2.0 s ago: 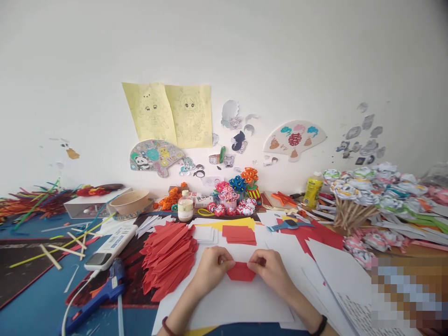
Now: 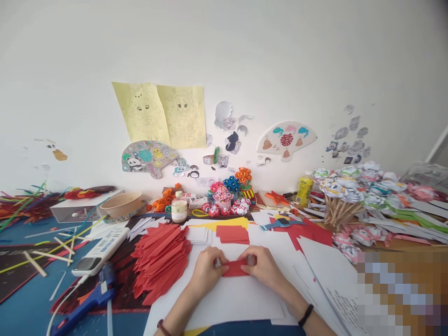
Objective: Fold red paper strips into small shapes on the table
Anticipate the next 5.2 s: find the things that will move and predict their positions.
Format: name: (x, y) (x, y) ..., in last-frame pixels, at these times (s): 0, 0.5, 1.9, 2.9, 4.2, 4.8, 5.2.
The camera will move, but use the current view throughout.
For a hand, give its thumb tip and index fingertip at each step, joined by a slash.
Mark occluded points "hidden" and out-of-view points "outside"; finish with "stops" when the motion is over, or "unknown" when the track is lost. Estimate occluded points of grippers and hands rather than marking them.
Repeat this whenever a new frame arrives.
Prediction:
left hand: (225, 266)/(226, 268) (225, 263)/(231, 268) (230, 272)/(229, 279) (227, 268)/(229, 267) (230, 276)/(226, 281) (227, 269)/(225, 276) (225, 261)/(226, 273)
right hand: (244, 266)/(240, 261) (247, 264)/(245, 268) (245, 264)/(248, 278) (245, 267)/(240, 267) (253, 270)/(250, 281) (245, 266)/(246, 274) (250, 260)/(248, 270)

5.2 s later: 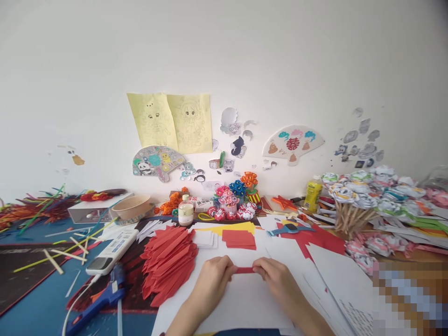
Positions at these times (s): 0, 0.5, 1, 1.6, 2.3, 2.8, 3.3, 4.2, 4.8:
red paper strip: (244, 271) (246, 275) (246, 280) (246, 269) (247, 268) (158, 239) hidden hidden hidden
left hand: (232, 265)/(232, 277) (240, 269)/(237, 280) (244, 279)/(246, 287) (234, 266)/(239, 262) (228, 265)/(231, 268) (148, 241)/(151, 241) (150, 245)/(154, 237) (234, 238)/(235, 241) (233, 249)/(243, 242)
right hand: (257, 264)/(255, 275) (252, 275)/(252, 281) (250, 281)/(252, 288) (252, 261)/(260, 279) (259, 251)/(250, 261) (257, 255)/(250, 270) (255, 257)/(250, 273) (254, 255)/(249, 267) (248, 232)/(239, 229)

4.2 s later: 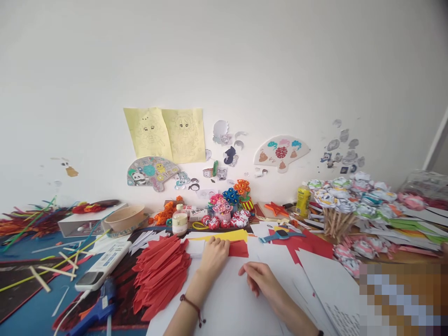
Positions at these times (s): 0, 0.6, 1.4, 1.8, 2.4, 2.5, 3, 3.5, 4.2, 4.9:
red paper strip: (236, 248) (227, 244) (228, 264) (221, 259) (223, 263) (223, 266) (222, 268) (223, 271) stops
left hand: (225, 246)/(227, 249) (222, 257)/(232, 250) (227, 256)/(228, 241) (225, 251)/(226, 246) (225, 249)/(227, 254) (226, 250)/(227, 254) (227, 252)/(228, 255) (220, 247)/(223, 253) (219, 248)/(221, 259) (221, 247)/(221, 258)
right hand: (243, 262)/(239, 275) (236, 240)/(228, 237) (229, 253)/(225, 255) (226, 257)/(224, 255) (223, 262)/(225, 262) (223, 262)/(225, 263) (223, 263)/(227, 267) (223, 265)/(229, 269) (222, 269)/(229, 272) (225, 266)/(231, 270)

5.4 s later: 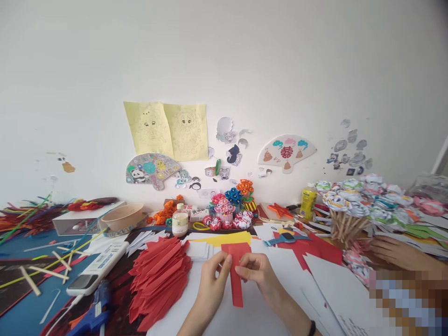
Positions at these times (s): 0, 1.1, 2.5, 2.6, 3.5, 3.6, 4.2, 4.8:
red paper strip: (236, 280) (241, 269) (244, 257) (243, 255) (236, 272) (236, 271) (239, 273) (240, 276)
left hand: (233, 256)/(235, 272) (237, 261)/(240, 278) (240, 262)/(236, 284) (238, 261)/(236, 283) (230, 255)/(231, 257) (231, 254)/(232, 257) (227, 254)/(228, 259) (227, 256)/(230, 257)
right hand: (236, 268)/(242, 274) (241, 258)/(246, 268) (248, 249)/(253, 260) (247, 248)/(247, 257) (232, 270)/(225, 257) (232, 270)/(226, 258) (234, 260)/(234, 268) (233, 262)/(247, 273)

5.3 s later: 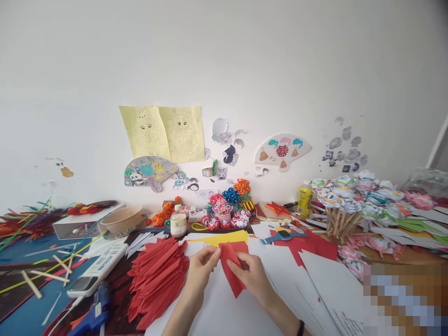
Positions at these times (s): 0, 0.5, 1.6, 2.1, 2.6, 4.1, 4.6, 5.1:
red paper strip: (234, 271) (235, 273) (238, 281) (237, 281) (238, 280) (238, 283) (237, 279) (239, 286)
left hand: (220, 249)/(222, 255) (225, 252)/(225, 257) (227, 256)/(227, 263) (225, 253)/(226, 264) (227, 258)/(226, 263) (225, 259)/(226, 265) (226, 258)/(223, 266) (227, 258)/(224, 268)
right hand: (229, 259)/(234, 271) (230, 260)/(235, 272) (229, 263)/(246, 270) stops

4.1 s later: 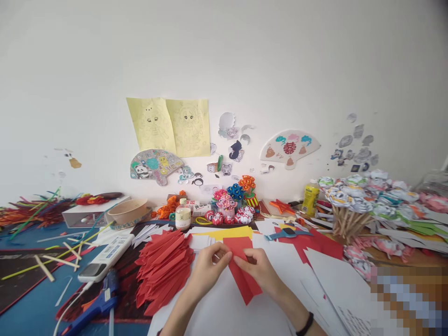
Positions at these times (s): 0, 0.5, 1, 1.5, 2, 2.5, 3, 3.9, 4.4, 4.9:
red paper strip: (244, 276) (244, 272) (245, 279) (244, 279) (244, 278) (233, 241) (243, 245) (237, 241) stops
left hand: (232, 252)/(232, 258) (233, 251)/(230, 259) (234, 252)/(231, 261) (233, 250)/(230, 262) (233, 252)/(229, 266) (225, 242)/(221, 246) (239, 253)/(234, 262) (232, 261)/(244, 260) (231, 253)/(236, 257) (233, 250)/(233, 252)
right hand: (235, 256)/(254, 263) (236, 258)/(253, 264) (235, 258)/(251, 264) (235, 259)/(250, 266) (236, 255)/(253, 262) (240, 246)/(239, 242) (238, 254)/(239, 258) (244, 246)/(251, 261) (241, 250)/(239, 256) (237, 255)/(233, 255)

